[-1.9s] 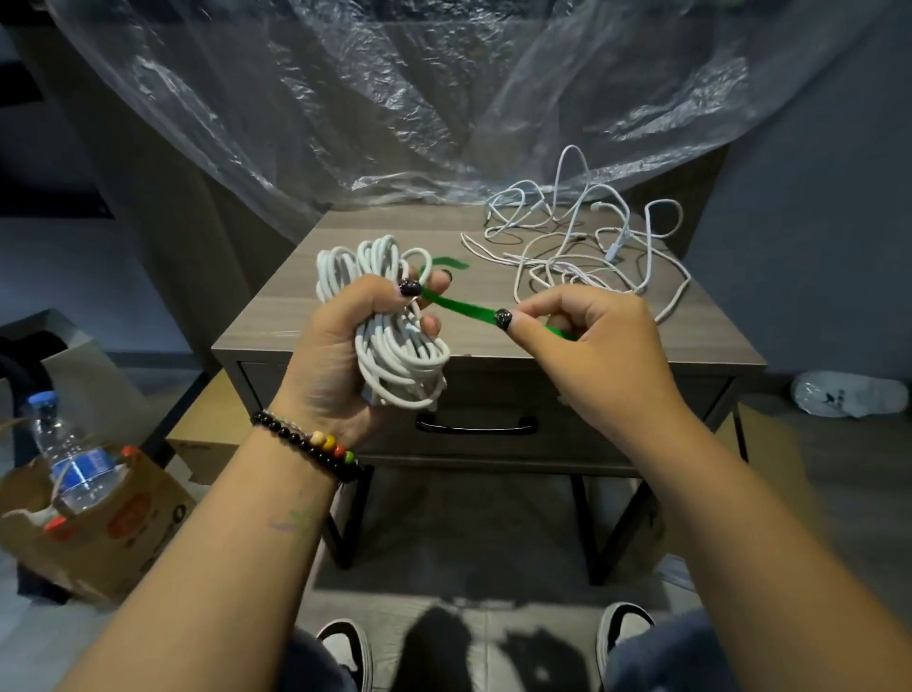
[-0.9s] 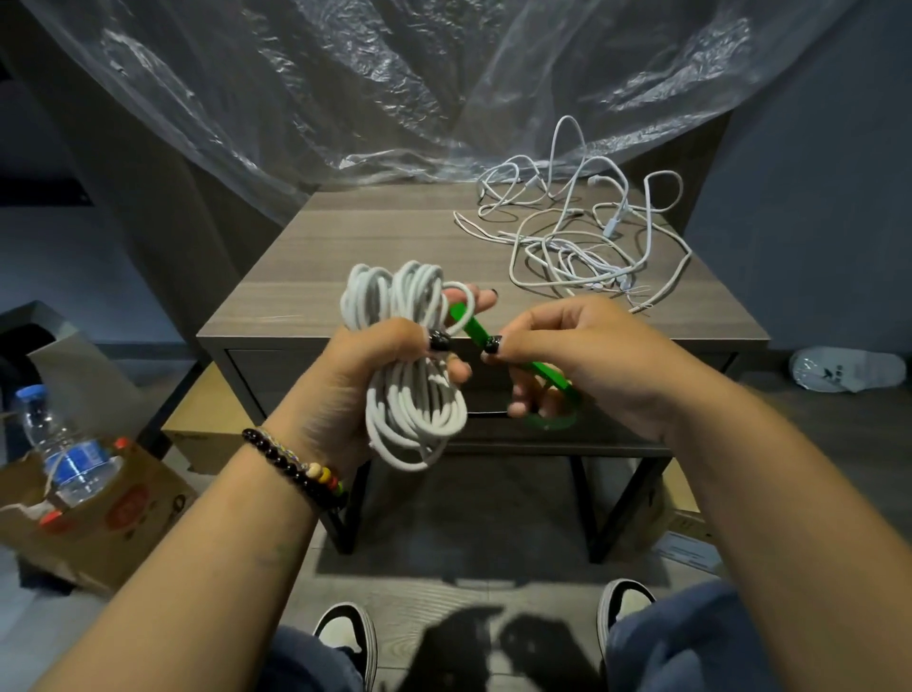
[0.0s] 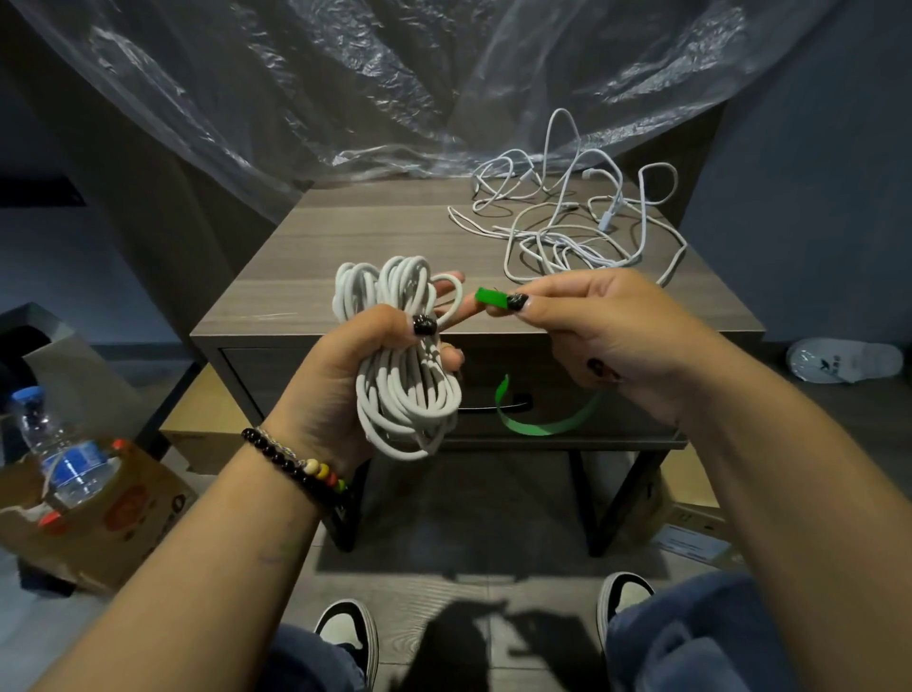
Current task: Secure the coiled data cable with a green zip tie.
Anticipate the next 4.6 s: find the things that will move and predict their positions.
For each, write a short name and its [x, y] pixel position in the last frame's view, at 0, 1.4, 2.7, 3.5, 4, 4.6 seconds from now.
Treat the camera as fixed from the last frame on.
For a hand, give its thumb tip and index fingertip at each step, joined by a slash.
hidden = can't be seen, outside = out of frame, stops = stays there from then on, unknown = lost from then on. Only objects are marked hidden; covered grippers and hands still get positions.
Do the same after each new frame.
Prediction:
coiled white data cable: [399, 354] [419, 357] hidden [383, 330] [401, 330] [459, 347]
green cable tie: [567, 419] [498, 346] [459, 333] [412, 315] [432, 318] [326, 408]
left hand: [420, 334]/[471, 288] [472, 319]/[467, 320] unknown
right hand: [508, 312]/[491, 319] [427, 366]/[479, 384] [512, 331]/[506, 334] [494, 321]/[491, 318] [448, 443]/[405, 369] [433, 455]/[442, 381]

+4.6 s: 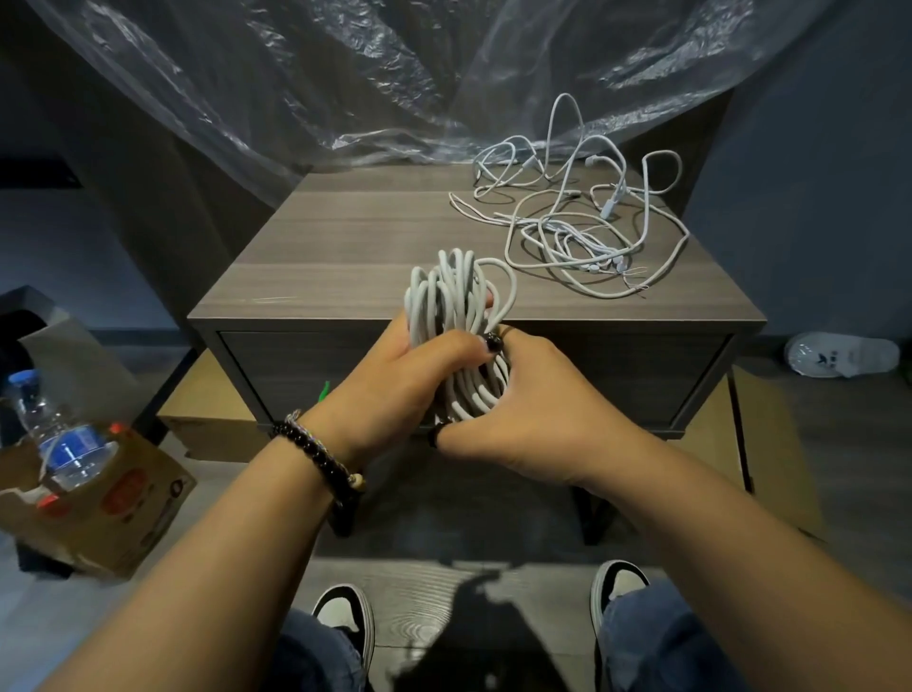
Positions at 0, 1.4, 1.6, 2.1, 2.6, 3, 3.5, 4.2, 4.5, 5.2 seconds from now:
coiled white data cable: [459, 331] [463, 315] [465, 310] [507, 285] [536, 271] [528, 274] [531, 282] [502, 295] [499, 294] [515, 305]
green cable tie: [325, 390] [508, 320] [511, 313] [534, 308] [564, 290] [562, 300] [552, 299] [523, 321] [521, 320] [518, 313]
left hand: [493, 355]/[504, 313] [496, 338]/[522, 308] [510, 328]/[511, 296] [518, 371]/[505, 385] [459, 357]/[498, 351] [458, 398]/[514, 374] [516, 338]/[504, 336] [496, 334]/[490, 342] [494, 337]/[489, 343] [496, 318]/[483, 326]
right hand: [432, 439]/[441, 366] [440, 399]/[440, 316] [454, 394]/[457, 319] [475, 375]/[483, 309] [500, 353]/[514, 309] [498, 370]/[501, 308] [488, 365]/[510, 311] [488, 351]/[516, 328] [474, 368]/[495, 326] [497, 331]/[480, 330]

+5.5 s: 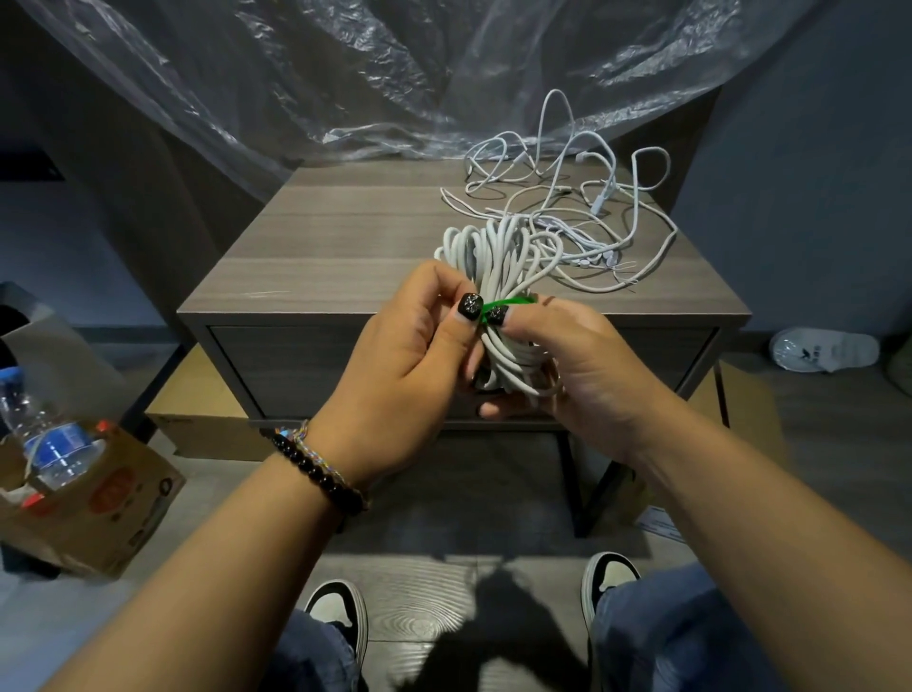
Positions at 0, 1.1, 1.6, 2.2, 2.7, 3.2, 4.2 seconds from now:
coiled white data cable: [504, 297] [528, 269] [533, 269] [521, 278] [497, 308] [493, 312] [544, 269]
green cable tie: [506, 302] [536, 300] [539, 300] [533, 304] [519, 329] [498, 328] [548, 287]
left hand: [484, 303]/[478, 311] [464, 321]/[484, 334] [463, 319]/[494, 316] [466, 330]/[485, 328] [463, 351]/[482, 353] [448, 337]/[468, 347] [473, 322]/[511, 316]
right hand: [483, 322]/[473, 326] [497, 310]/[516, 263] [505, 307]/[524, 262] [501, 320]/[512, 293] [492, 347]/[482, 313] [518, 328]/[492, 272] [532, 299]/[533, 249]

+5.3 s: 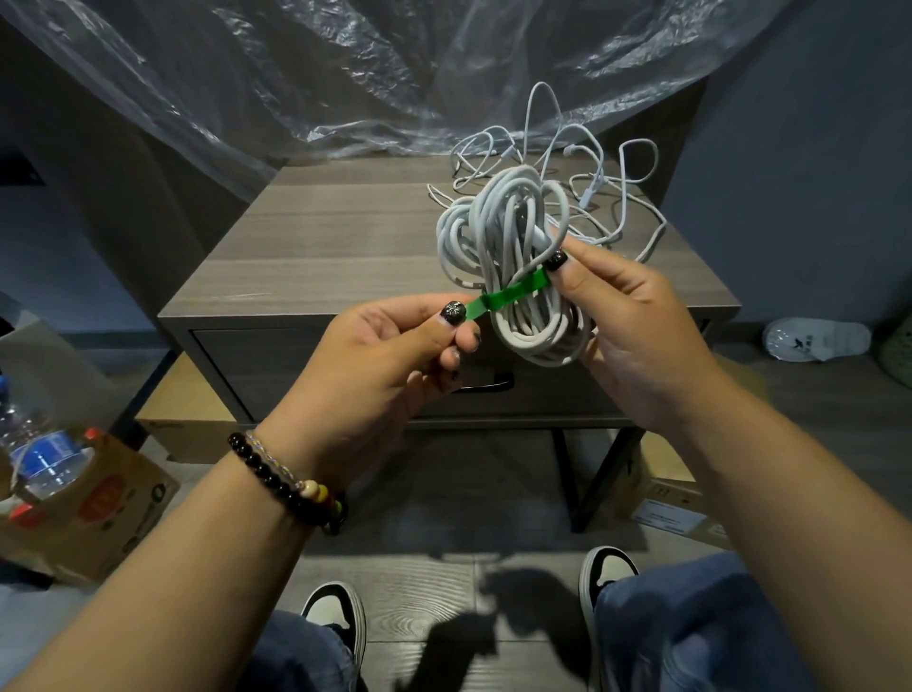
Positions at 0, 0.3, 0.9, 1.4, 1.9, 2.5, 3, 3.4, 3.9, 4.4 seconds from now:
coiled white data cable: [513, 265] [511, 274] [503, 273] [507, 278] [500, 275] [504, 271] [497, 269] [501, 263] [503, 261] [487, 270]
green cable tie: [512, 293] [509, 298] [508, 298] [503, 295] [502, 282] [509, 281] [505, 284] [516, 268] [516, 268] [497, 270]
left hand: [459, 324]/[491, 307] [461, 325]/[492, 313] [471, 328]/[499, 322] [466, 326]/[494, 322] [464, 325]/[490, 314] [469, 327]/[497, 317] [472, 332]/[500, 314] [477, 317]/[504, 313] [475, 325]/[502, 304] [466, 322]/[485, 315]
right hand: [550, 270]/[527, 239] [544, 278]/[521, 242] [544, 267]/[543, 220] [527, 273]/[534, 227] [531, 273]/[512, 243] [537, 273]/[518, 237] [524, 277]/[534, 224] [519, 278]/[533, 221] [521, 280]/[534, 225] [531, 270]/[529, 227]

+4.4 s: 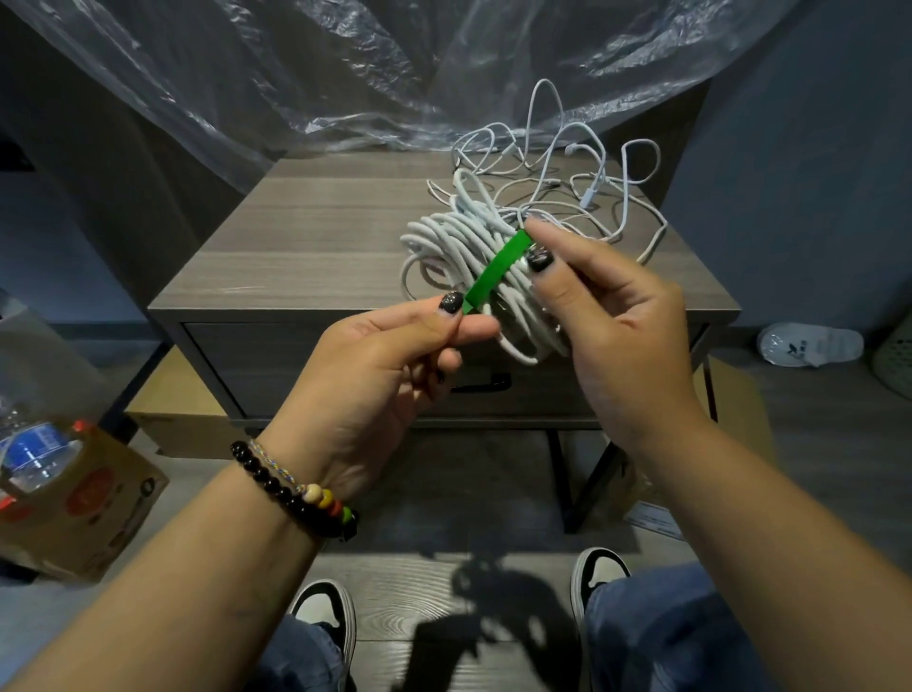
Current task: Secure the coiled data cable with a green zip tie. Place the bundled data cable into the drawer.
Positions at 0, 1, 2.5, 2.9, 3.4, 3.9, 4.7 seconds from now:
coiled white data cable: [487, 267] [495, 272] [413, 321] [388, 299] [311, 335] [288, 371] [328, 404]
green cable tie: [497, 267] [500, 279] [417, 292] [380, 262] [269, 326] [254, 365] [344, 395]
wooden drawer with black handle: [456, 372] [456, 372] [456, 372] [456, 372] [456, 372] [445, 378] [436, 566]
left hand: [465, 320]/[484, 313] [486, 332]/[509, 335] [421, 301]/[450, 319] [379, 286]/[414, 302] [335, 304]/[349, 325] [317, 334]/[325, 336] [348, 352]/[352, 376]
right hand: [532, 268]/[531, 224] [519, 280]/[535, 235] [460, 369]/[479, 249] [471, 342]/[482, 266] [417, 478]/[413, 389] [422, 422]/[429, 390] [366, 558]/[375, 525]

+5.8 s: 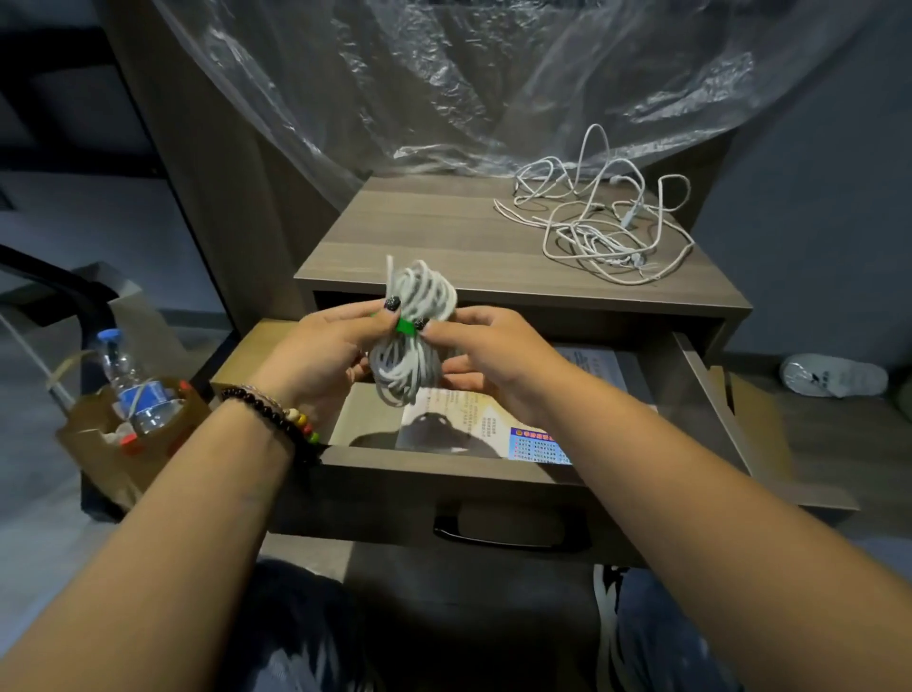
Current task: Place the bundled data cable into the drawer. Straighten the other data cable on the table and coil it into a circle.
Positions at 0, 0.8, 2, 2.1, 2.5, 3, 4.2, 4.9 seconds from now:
coiled white data cable: [412, 332] [364, 382] [374, 368] [374, 368] [374, 368] hidden hidden hidden
green cable tie: [406, 328] [355, 360] [395, 347] [395, 347] [395, 347] hidden hidden hidden
wooden drawer with black handle: [513, 511] [513, 511] [514, 511] [513, 505] [511, 431] [510, 370] [515, 346] [515, 346]
left hand: [395, 321]/[417, 319] [342, 319]/[341, 310] [496, 407]/[503, 359] [512, 416]/[509, 359] [510, 387]/[497, 309] [505, 326]/[479, 280] [558, 199]/[543, 190] [526, 228]/[534, 216]
right hand: [417, 337]/[424, 329] [383, 370]/[391, 379] [580, 441]/[584, 430] [580, 433]/[585, 424] [564, 376]/[570, 328] [558, 340]/[583, 261] [572, 275]/[583, 242] [561, 270]/[574, 250]

